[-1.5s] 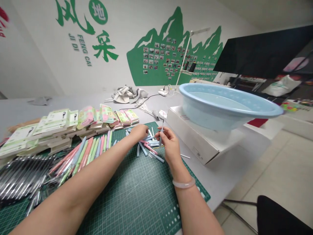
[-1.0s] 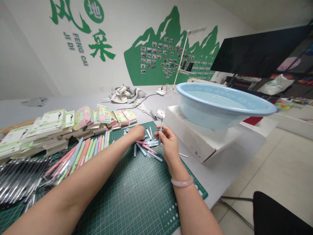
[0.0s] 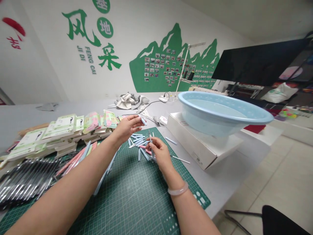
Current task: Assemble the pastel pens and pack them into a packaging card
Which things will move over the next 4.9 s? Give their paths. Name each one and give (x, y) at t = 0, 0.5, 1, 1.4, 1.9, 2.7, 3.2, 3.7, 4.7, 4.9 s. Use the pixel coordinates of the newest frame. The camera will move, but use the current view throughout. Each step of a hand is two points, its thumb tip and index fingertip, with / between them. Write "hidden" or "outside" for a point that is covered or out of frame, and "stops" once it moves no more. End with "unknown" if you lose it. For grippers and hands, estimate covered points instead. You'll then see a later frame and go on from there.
light blue pen: (152, 146) (152, 147) (152, 143) (149, 142) (145, 147) (143, 145) (143, 147) (141, 151) (130, 146) (109, 146)
light blue pen barrel: (143, 121) (147, 126) (150, 136) hidden hidden hidden hidden hidden hidden hidden
left hand: (142, 119)/(143, 119) (147, 122)/(147, 124) (152, 134)/(151, 132) (147, 135)/(147, 134) (143, 138)/(146, 137) (143, 140)/(143, 132) (141, 140)/(144, 137) (140, 143)/(142, 142) (123, 136)/(125, 137) (112, 142)/(105, 145)
right hand: (150, 143)/(148, 140) (150, 144)/(148, 140) (150, 143)/(152, 140) (149, 143)/(148, 142) (146, 144)/(143, 148) (143, 147)/(143, 149) (142, 148)/(141, 150) (142, 149)/(139, 152) (139, 153)/(135, 143) (148, 143)/(145, 143)

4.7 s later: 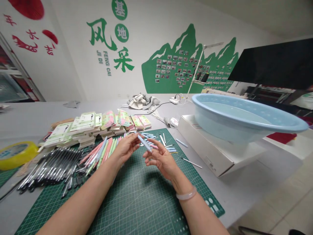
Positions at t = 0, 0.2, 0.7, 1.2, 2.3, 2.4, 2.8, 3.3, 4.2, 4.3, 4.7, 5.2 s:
light blue pen: (145, 144) (124, 142) (127, 154) (130, 149) (130, 149) (130, 149) hidden hidden hidden hidden hidden hidden
light blue pen: hidden hidden hidden hidden (178, 143) (177, 143) (173, 146) (179, 143) (181, 142) stops
pink pen barrel: hidden hidden hidden hidden (159, 147) (157, 146) (158, 146) (158, 146) (155, 148) (153, 150) stops
left hand: (138, 134)/(139, 135) (126, 139)/(120, 141) (134, 142)/(134, 143) (155, 152)/(157, 151) (155, 150)/(155, 149) (152, 150)/(153, 150) (155, 142)/(156, 143) (158, 137)/(159, 138) (155, 144)/(155, 145) (154, 145)/(154, 144) (159, 149)/(161, 150) (155, 145)/(158, 147)
right hand: (153, 151)/(149, 141) (160, 143)/(157, 142) (171, 141)/(170, 141) (174, 140)/(174, 140) (179, 138)/(177, 141) (178, 138)/(177, 142) (170, 141)/(169, 143) (171, 141)/(172, 141) (174, 140)/(173, 139) (176, 139)/(174, 139) stops

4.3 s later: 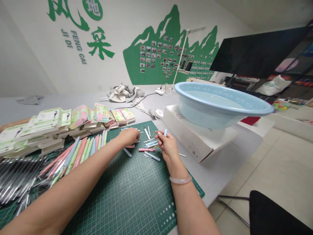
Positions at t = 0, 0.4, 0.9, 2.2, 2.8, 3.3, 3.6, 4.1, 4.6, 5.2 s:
light blue pen: (165, 134) (167, 133) (166, 134) (155, 137) (150, 139) (150, 139) (148, 140) (142, 143) stops
left hand: (137, 140)/(138, 139) (143, 144)/(145, 145) (138, 140)/(141, 142) (136, 136)/(139, 131) (140, 134)/(139, 130) (139, 138)/(140, 135) (138, 140)/(138, 137) (133, 130)/(133, 127) (138, 134)/(137, 133) (133, 130)/(137, 127)
right hand: (158, 132)/(157, 132) (160, 132)/(160, 132) (159, 133)/(159, 132) (148, 137)/(147, 135) (143, 140)/(142, 138) (143, 139)/(144, 140) (142, 140)/(142, 144) (139, 140)/(136, 139) (137, 141)/(135, 143) (139, 142)/(134, 137)

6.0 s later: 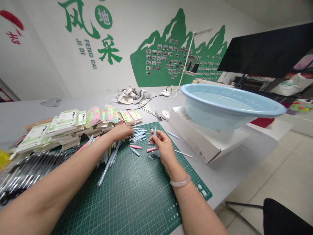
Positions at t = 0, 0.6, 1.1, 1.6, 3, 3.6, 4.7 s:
light blue pen: (155, 136) (154, 137) (151, 138) (150, 141) (150, 140) (147, 140) (148, 140)
white pen refill: hidden (125, 138) (141, 122) (147, 128) hidden hidden hidden
left hand: (129, 136)/(131, 137) (130, 133)/(129, 130) (141, 122)/(141, 123) (149, 135)/(148, 134) (130, 130)/(130, 131) (141, 128)/(142, 128) (134, 130)/(137, 130)
right hand: (153, 136)/(152, 133) (153, 136)/(152, 133) (149, 138)/(147, 135) (148, 139)/(145, 136) (151, 136)/(147, 139) (146, 139)/(143, 142) (148, 138)/(144, 141)

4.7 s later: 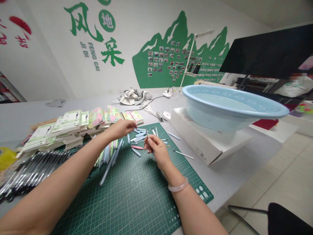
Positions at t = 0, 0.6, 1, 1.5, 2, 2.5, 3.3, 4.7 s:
light blue pen barrel: (129, 138) (133, 121) (141, 123) (147, 132) (139, 129) hidden hidden hidden
left hand: (135, 131)/(138, 130) (134, 122)/(134, 117) (141, 122)/(140, 117) (147, 133)/(148, 129) (146, 136)/(147, 131) (146, 132)/(145, 132) (148, 133)/(145, 133) (143, 132)/(143, 129)

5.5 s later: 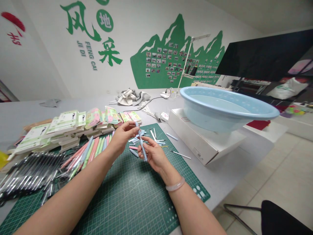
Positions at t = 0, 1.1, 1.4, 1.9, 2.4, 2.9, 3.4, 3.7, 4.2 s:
light blue pen: (142, 145) (145, 146) (144, 144) (140, 151) (123, 146) (120, 156) (119, 155) (119, 155) hidden
left hand: (139, 128)/(138, 126) (143, 134)/(141, 131) (143, 135)/(141, 132) (139, 141)/(137, 139) (127, 140)/(123, 135) (123, 146)/(123, 143) (123, 143)/(121, 140) (130, 143)/(131, 143) (136, 144)/(137, 145)
right hand: (144, 143)/(141, 138) (144, 142)/(144, 141) (141, 146)/(143, 142) (137, 148)/(142, 144) (141, 145)/(146, 140) (155, 139)/(157, 135) (158, 137)/(159, 133) (156, 140)/(155, 137) (155, 145)/(153, 143)

